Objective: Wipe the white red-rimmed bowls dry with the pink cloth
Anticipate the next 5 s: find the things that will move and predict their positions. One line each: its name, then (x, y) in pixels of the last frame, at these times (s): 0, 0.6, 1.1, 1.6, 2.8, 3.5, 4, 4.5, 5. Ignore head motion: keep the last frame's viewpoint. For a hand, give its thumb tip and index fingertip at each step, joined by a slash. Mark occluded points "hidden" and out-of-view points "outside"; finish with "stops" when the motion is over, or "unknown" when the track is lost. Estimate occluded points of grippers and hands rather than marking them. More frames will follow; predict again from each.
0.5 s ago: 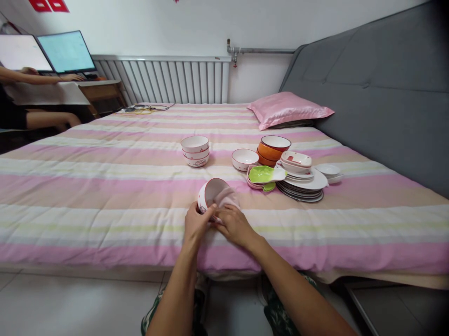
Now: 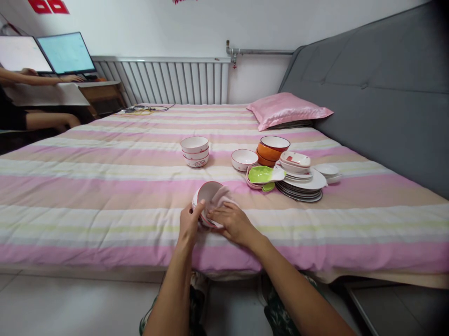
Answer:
right hand: (215, 229)/(206, 217) (210, 221)/(212, 218) (207, 228)/(202, 216) (208, 229)/(206, 211) (205, 231)/(198, 217) (218, 230)/(209, 220) (214, 221)/(214, 221) (211, 229)/(206, 224) (221, 231)/(208, 227)

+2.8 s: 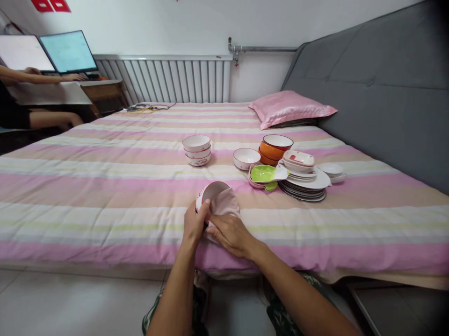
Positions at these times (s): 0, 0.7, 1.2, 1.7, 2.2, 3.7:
left hand: (207, 200)/(209, 207) (209, 200)/(209, 201) (220, 206)/(212, 201) (208, 202)/(206, 212) unknown
right hand: (208, 230)/(201, 216) (220, 229)/(211, 219) (216, 219)/(216, 220) (213, 228)/(209, 223) (223, 229)/(210, 225) (214, 231)/(207, 219)

